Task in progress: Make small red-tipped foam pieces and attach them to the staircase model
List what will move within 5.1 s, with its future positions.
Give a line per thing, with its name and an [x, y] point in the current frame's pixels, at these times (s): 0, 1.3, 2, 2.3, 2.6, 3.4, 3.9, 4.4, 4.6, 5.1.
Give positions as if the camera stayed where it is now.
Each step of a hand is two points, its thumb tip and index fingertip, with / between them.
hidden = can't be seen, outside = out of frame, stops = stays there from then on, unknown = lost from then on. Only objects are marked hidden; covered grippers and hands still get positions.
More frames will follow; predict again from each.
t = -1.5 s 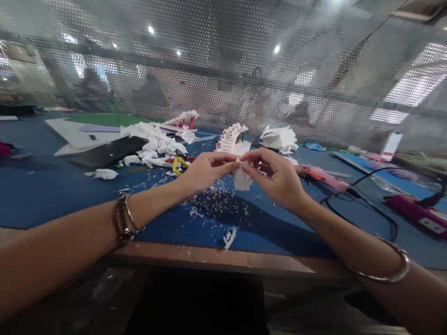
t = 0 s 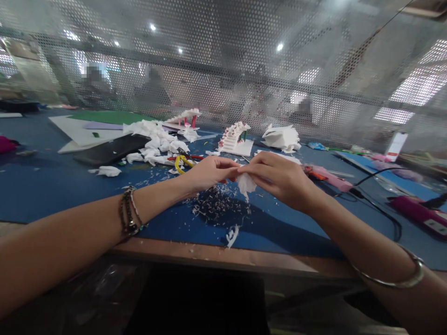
left hand: [245, 172]/[246, 175] [250, 176]/[251, 175] [245, 167]/[252, 168] [248, 167]/[248, 165] [245, 172]/[251, 172] [247, 169]/[245, 173] [245, 170]/[244, 173] [246, 174]/[247, 175] stops
right hand: [251, 175]/[237, 175] [248, 170]/[253, 174] [250, 166]/[258, 169] [248, 170]/[254, 172] [247, 171]/[259, 173] [250, 176]/[243, 172] [252, 175]/[243, 173] [250, 178]/[241, 173] [250, 178]/[242, 177] [249, 175]/[249, 176]

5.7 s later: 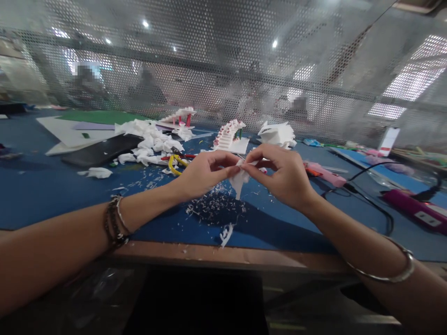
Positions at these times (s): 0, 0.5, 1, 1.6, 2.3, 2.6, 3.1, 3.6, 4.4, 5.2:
small white tissue-like piece: [239, 180] [238, 175] [242, 172] [237, 176] [238, 177] [238, 176] [240, 171] [240, 170] [239, 169] [241, 164]
left hand: [241, 170]/[243, 169] [240, 167]/[242, 169] [244, 169]/[246, 167] [241, 166]/[239, 171] [241, 169]/[239, 173] [242, 168]/[240, 170] [241, 166]/[246, 168] [242, 167]/[247, 165] [243, 165]/[251, 161] [238, 165]/[243, 165]
right hand: [244, 165]/[245, 170] [243, 167]/[247, 168] [242, 167]/[250, 168] [249, 169]/[242, 169] [250, 170]/[240, 171] [250, 167]/[245, 171] [243, 165]/[247, 169] [242, 166]/[248, 167] [244, 164]/[251, 165] [320, 176]/[329, 182]

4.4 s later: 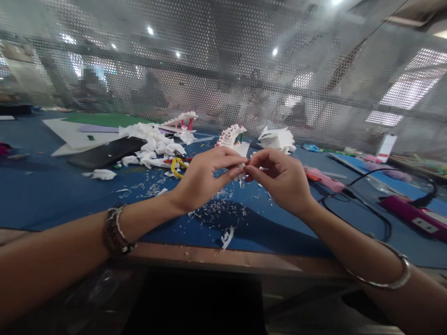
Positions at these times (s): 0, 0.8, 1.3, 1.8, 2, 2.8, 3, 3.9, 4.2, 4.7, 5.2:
small white tissue-like piece: [241, 173] [243, 168] [236, 162] [238, 161] [234, 159] [237, 161] [237, 161] [234, 154] [234, 159] [240, 173] [244, 178]
pink hot glue gun: [322, 179] [318, 178] [311, 141] [319, 134] [304, 125] [290, 131] [289, 131] [296, 128] [309, 164] [330, 184] [330, 184]
left hand: [244, 169]/[252, 165] [240, 169]/[245, 169] [235, 162]/[239, 161] [235, 162]/[237, 160] [233, 158]/[236, 157] [236, 163]/[238, 163] [236, 163]/[239, 163] [232, 154]/[229, 150] [231, 154]/[229, 149] [241, 172]/[243, 156] [247, 181]/[251, 162]
right hand: [246, 168]/[252, 169] [320, 180]/[328, 187] [311, 157]/[313, 156] [311, 145]/[323, 152] [296, 147]/[310, 145] [287, 152]/[291, 136] [287, 153]/[291, 137] [295, 150]/[297, 143] [303, 166]/[299, 172] [299, 160]/[305, 162] [247, 196]/[248, 173]

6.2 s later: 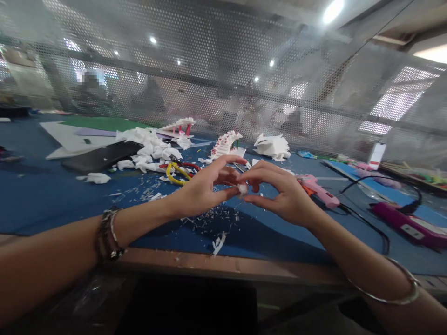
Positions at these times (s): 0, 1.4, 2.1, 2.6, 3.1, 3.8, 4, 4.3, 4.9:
small white tissue-like piece: [242, 189] [236, 187] [236, 198] [235, 196] [236, 193] [239, 188] [240, 190] [239, 193] [235, 206]
left hand: [243, 192]/[247, 165] [237, 180]/[243, 159] [243, 192]/[245, 168] [241, 188]/[243, 173] [240, 187]/[241, 175] [239, 190]/[240, 164] [240, 191]/[243, 170] [243, 203]/[244, 202] [234, 202]/[227, 215]
right hand: [243, 200]/[237, 184] [251, 181]/[251, 185] [238, 193]/[240, 193] [244, 199]/[238, 190] [247, 194]/[235, 184] [242, 193]/[238, 179] [240, 196]/[239, 191] [239, 196]/[240, 197] [243, 206]/[236, 206]

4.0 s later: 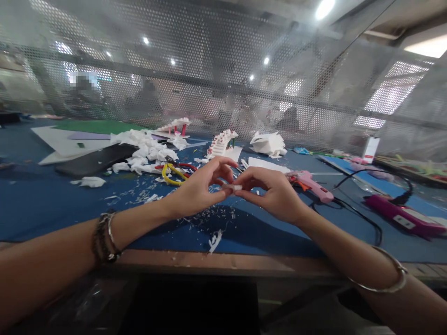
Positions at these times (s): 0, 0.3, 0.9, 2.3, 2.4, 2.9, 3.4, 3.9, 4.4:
small white tissue-like piece: [235, 188] [235, 191] [230, 204] [239, 199] [238, 198] [237, 192] [230, 176] [223, 166] [226, 162]
pink hot glue gun: [309, 185] [309, 185] [309, 185] [309, 185] [309, 185] [309, 185] [304, 161] [300, 140] [266, 145]
left hand: [235, 189]/[237, 168] [239, 201]/[240, 200] [229, 200]/[223, 213] [242, 198]/[244, 213] [242, 196]/[246, 209] [240, 190]/[243, 197] [232, 177]/[230, 181] [225, 167]/[226, 178] [226, 170]/[227, 180]
right hand: [235, 194]/[234, 189] [234, 194]/[235, 195] [237, 203]/[231, 204] [239, 194]/[232, 185] [241, 194]/[232, 181] [245, 188]/[235, 171] unknown

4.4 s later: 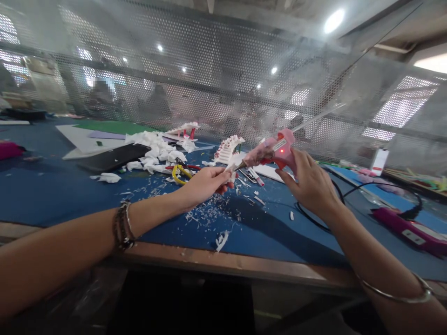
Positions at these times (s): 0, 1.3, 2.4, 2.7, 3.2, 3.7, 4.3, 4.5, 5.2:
small white tissue-like piece: [234, 166] [238, 181] [236, 193] [238, 190] [237, 195] [239, 189] [239, 188] [237, 186] [233, 177]
pink hot glue gun: [274, 152] [313, 187] [327, 192] stops
left hand: [234, 174]/[234, 183] [239, 180]/[239, 192] [240, 189]/[238, 200] [237, 189]/[235, 198] [239, 192]/[235, 204] [240, 187]/[238, 198] [238, 187]/[238, 198] [237, 186]/[237, 196] [236, 174]/[224, 190]
right hand: [277, 170]/[282, 151] [310, 183]/[329, 191] [239, 192]/[240, 189] [240, 185]/[241, 182] [238, 194]/[239, 194] [243, 193]/[238, 186] [254, 167]/[265, 183] [254, 175]/[255, 177] [246, 176]/[250, 183]

